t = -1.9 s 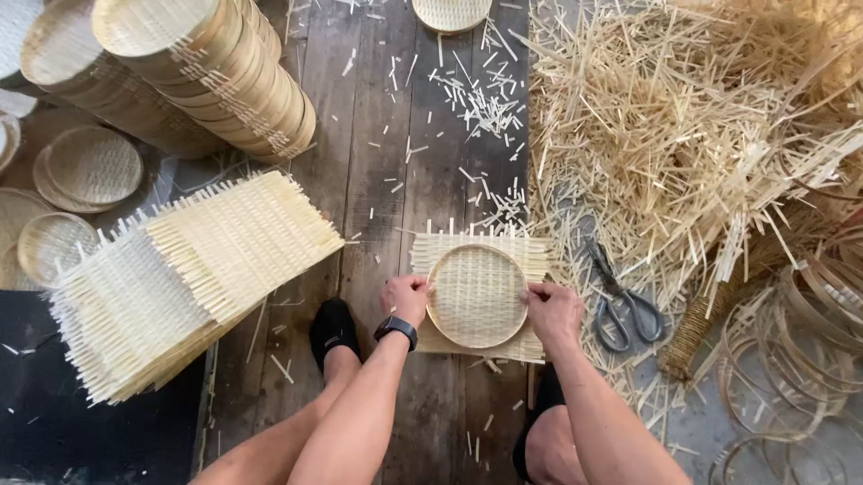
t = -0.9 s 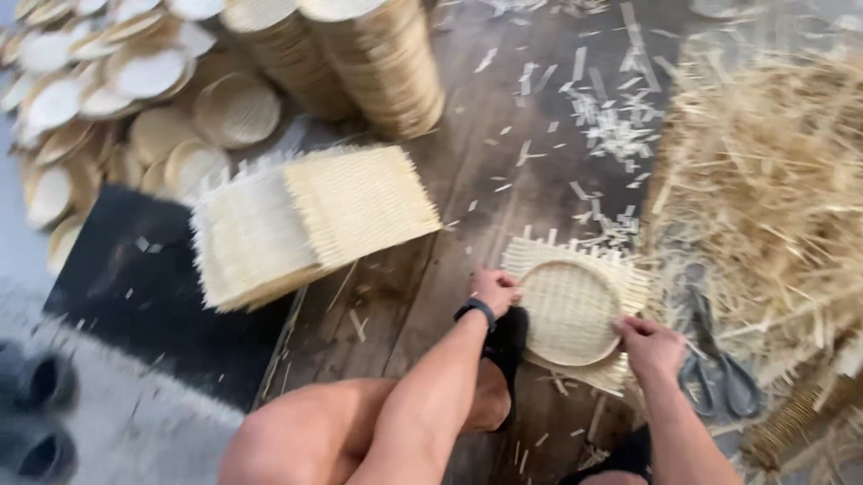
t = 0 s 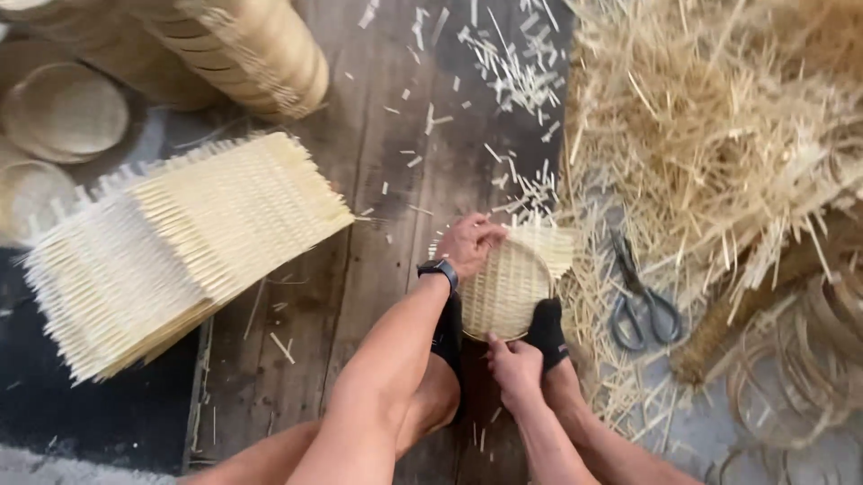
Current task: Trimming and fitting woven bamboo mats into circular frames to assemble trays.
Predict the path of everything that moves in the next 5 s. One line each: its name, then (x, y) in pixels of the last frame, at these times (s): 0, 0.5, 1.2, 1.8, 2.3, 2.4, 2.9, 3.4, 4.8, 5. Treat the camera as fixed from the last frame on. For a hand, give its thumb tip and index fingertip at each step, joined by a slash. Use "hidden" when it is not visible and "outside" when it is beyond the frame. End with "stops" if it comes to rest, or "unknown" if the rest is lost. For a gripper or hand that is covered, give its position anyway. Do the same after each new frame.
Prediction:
woven bamboo mat: (506, 283) (498, 290) (505, 266) (511, 269) (522, 270) (523, 277) (540, 277) stops
bamboo hoop frame: (502, 287) (498, 288) (505, 262) (510, 275) (521, 277) (523, 284) (536, 282) stops
round wooden mold: hidden hidden hidden (513, 272) (525, 277) (526, 286) (537, 285) (531, 289) (530, 286) (535, 283)
large metal scissors: (638, 295) (638, 295) (638, 295) (630, 300) (661, 320) (581, 352) (598, 301) (594, 292) stops
left hand: (486, 239)/(504, 237) (494, 234)/(501, 236) (513, 250)/(515, 219) (534, 283)/(499, 239) (533, 309)/(537, 258) (538, 307)/(542, 257) (553, 314)/(531, 250) (532, 324)/(544, 258) (525, 327)/(555, 262) (550, 310)/(532, 247)
right hand: (490, 335)/(489, 350) (516, 235)/(522, 228) (698, 259)/(703, 261) (623, 330)/(642, 313) (608, 334)/(603, 338) (564, 341)/(566, 350) (590, 324)/(621, 314) (598, 308)/(618, 308) (603, 306)/(619, 299) (595, 301)/(622, 290)

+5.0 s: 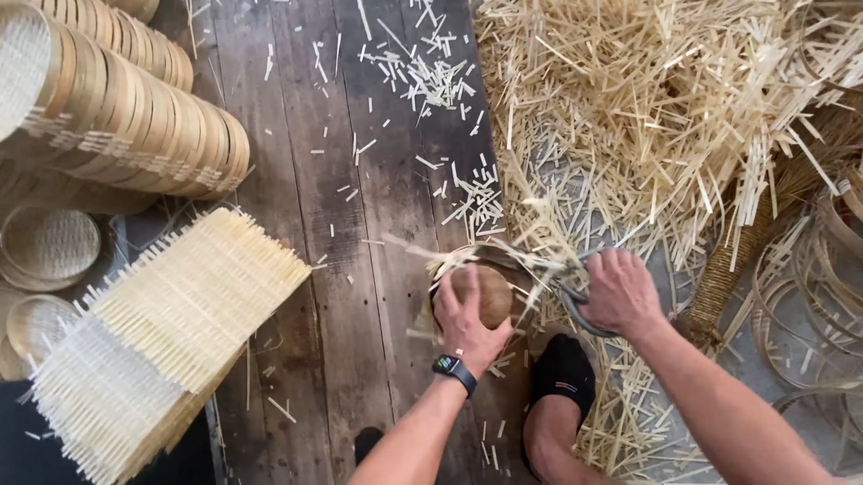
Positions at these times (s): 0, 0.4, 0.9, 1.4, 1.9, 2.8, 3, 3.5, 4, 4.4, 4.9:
bamboo hoop frame: (481, 295) (478, 300) (477, 298) (475, 304) (470, 296) (471, 301) (470, 302) (489, 307) (479, 309) (480, 314) (480, 306)
round wooden mold: (483, 296) (479, 299) (479, 298) (479, 305) (474, 298) (474, 304) (472, 307) (486, 315) (477, 313) (480, 313) (484, 303)
large metal scissors: (558, 276) (566, 278) (557, 272) (552, 276) (546, 273) (544, 271) (579, 264) (628, 259) stops
left hand: (510, 318)/(467, 261) (507, 315)/(458, 255) (505, 317)/(471, 258) (485, 343)/(500, 276) (496, 325)/(481, 259) (479, 353)/(499, 286) (472, 349)/(501, 289) (494, 254)/(482, 254) (427, 289)/(425, 291) (432, 300)/(432, 298) (449, 328)/(454, 323)
right hand: (569, 289)/(600, 268) (585, 291)/(606, 274) (567, 291)/(591, 266) (562, 288)/(582, 264) (555, 284)/(579, 265) (575, 285)/(587, 274) (588, 282)/(609, 284) (527, 297)/(530, 301) (527, 321)/(529, 327) (530, 320)/(533, 325) (518, 333)/(519, 338)

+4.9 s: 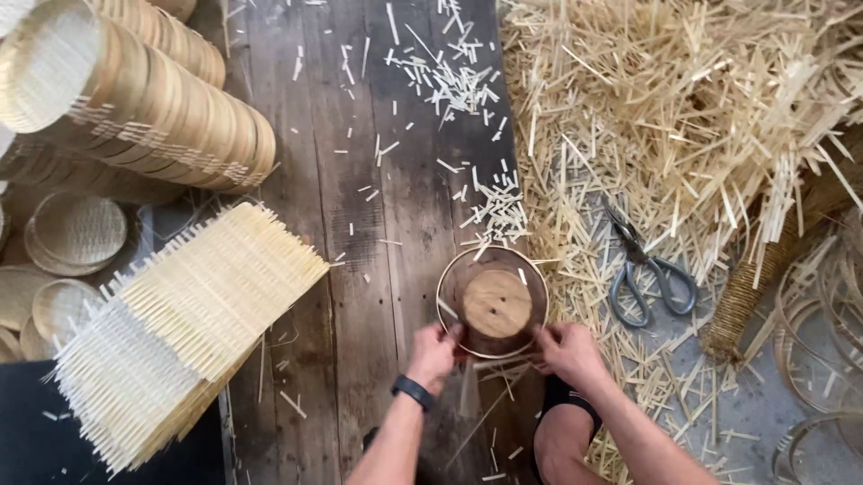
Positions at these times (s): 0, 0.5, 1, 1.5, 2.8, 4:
woven bamboo mat: hidden (493, 294) (391, 172) outside hidden hidden
bamboo hoop frame: (492, 302) (497, 296) (391, 172) outside hidden hidden
round wooden mold: (495, 302) (521, 309) (568, 315) (491, 300) hidden hidden
woven bamboo mat: (222, 290) (222, 290) (222, 290) (222, 290) (453, 242) (272, 269)
left hand: (459, 325)/(464, 320) (454, 289)/(468, 277) (385, 245)/(390, 244) (440, 302)/(435, 289) (410, 306)/(419, 299) (443, 290)/(435, 285)
right hand: (528, 332)/(528, 338) (518, 329)/(549, 289) (589, 330)/(583, 300) (549, 305)/(544, 306) (534, 296)/(535, 289) (707, 279)/(712, 274)

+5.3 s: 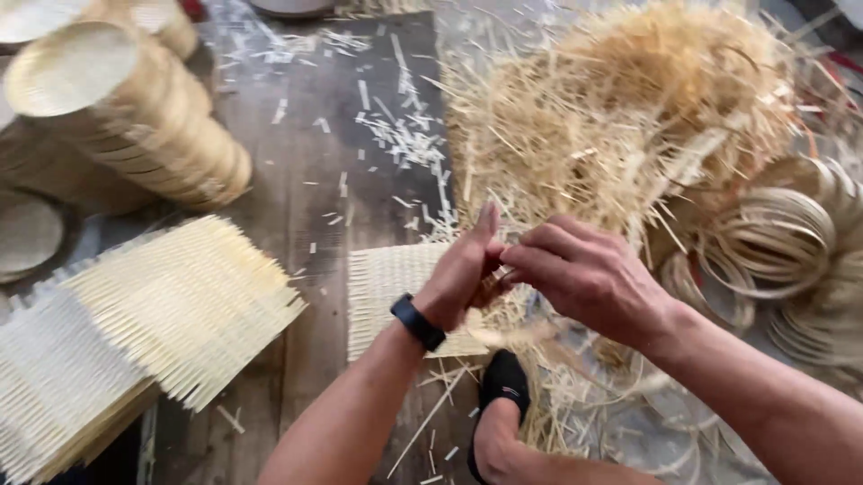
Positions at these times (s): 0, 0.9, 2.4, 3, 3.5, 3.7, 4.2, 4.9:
woven bamboo mat: (405, 296) (405, 296) (405, 296) (405, 296) (405, 296) (405, 296) (405, 296) (420, 306)
bamboo hoop frame: (533, 330) (582, 351) (410, 294) (412, 303) (412, 304) (412, 309) (412, 308) (420, 317)
left hand: (484, 204)/(515, 266) (503, 223)/(518, 280) (359, 285)/(357, 280) (369, 304)/(361, 299) (368, 302)/(364, 299) (367, 308)/(362, 305) (366, 306)/(359, 304) (403, 264)/(409, 263)
right hand: (519, 277)/(500, 254) (546, 273)/(531, 265) (456, 284)/(463, 277) (455, 296)/(462, 287) (456, 294)/(460, 288) (455, 295)/(461, 288) (455, 295)/(460, 289) (420, 355)/(420, 372)

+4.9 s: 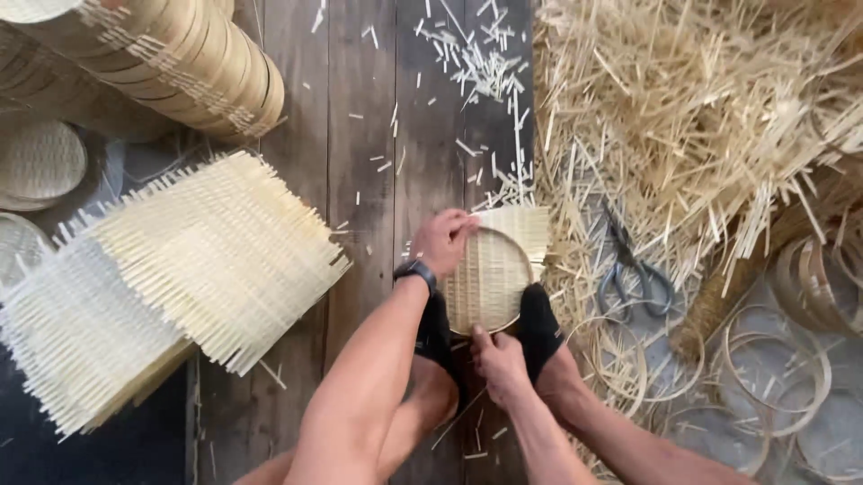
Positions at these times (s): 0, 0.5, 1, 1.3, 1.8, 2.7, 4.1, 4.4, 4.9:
round wooden mold: hidden hidden hidden hidden (473, 257) (483, 265) (493, 264) (496, 268) (490, 272)
large metal scissors: (628, 267) (628, 267) (628, 267) (628, 267) (628, 267) (624, 265) (563, 275) (569, 274) (570, 265)
bamboo hoop frame: (483, 280) (481, 270) (476, 263) (489, 260) (475, 263) (481, 268) (492, 266) (493, 269) (489, 272)
left hand: (471, 219)/(477, 216) (471, 214)/(472, 216) (467, 214)/(466, 213) (497, 231)/(491, 201) (451, 314)/(461, 291) (494, 307)/(499, 236) (521, 294)/(479, 237) (513, 303)/(490, 236) (485, 308)/(506, 244)
right hand: (478, 319)/(476, 337) (492, 310)/(498, 330) (491, 209)/(493, 218) (629, 242)/(640, 247) (634, 394)/(636, 371) (609, 306)/(637, 288) (565, 305)/(588, 290) (559, 283)/(587, 277) (577, 275)/(586, 277)

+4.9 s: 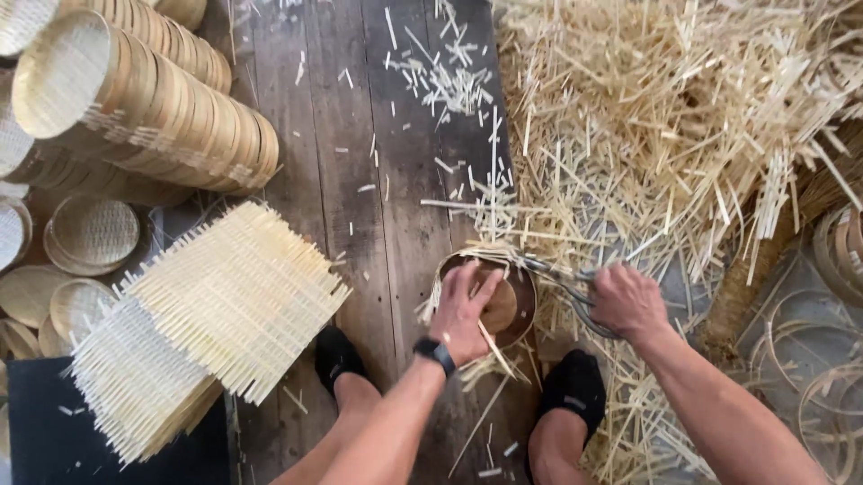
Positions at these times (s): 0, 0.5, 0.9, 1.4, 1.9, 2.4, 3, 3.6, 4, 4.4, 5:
round wooden mold: (487, 299) (488, 299) (492, 303) (495, 305) (490, 307) (487, 307) (486, 310) (476, 315) (484, 321) (491, 314) (490, 326)
large metal scissors: (572, 284) (587, 281) (574, 283) (588, 282) (581, 294) (577, 289) (559, 287) (562, 283) (563, 289) (632, 256) (632, 256)
bamboo hoop frame: (485, 299) (487, 297) (491, 303) (495, 304) (490, 307) (487, 307) (486, 310) (476, 315) (484, 321) (492, 314) (493, 325)
left hand: (488, 334)/(497, 270) (522, 324)/(461, 264) (509, 338)/(495, 269) (520, 333)/(474, 273) (506, 341)/(487, 276) (513, 331)/(470, 270) (511, 335)/(491, 274) (485, 351)/(501, 293) (476, 366)/(519, 317) (471, 275)/(446, 256) (475, 263)/(463, 260)
right hand: (595, 290)/(608, 290) (599, 286)/(616, 284) (594, 290)/(609, 282) (593, 306)/(627, 278) (594, 298)/(615, 286) (593, 298)/(609, 287) (562, 301)/(588, 271) (580, 295)/(600, 290) (584, 300)/(597, 289) (600, 294)/(613, 273) (533, 306)/(544, 308)

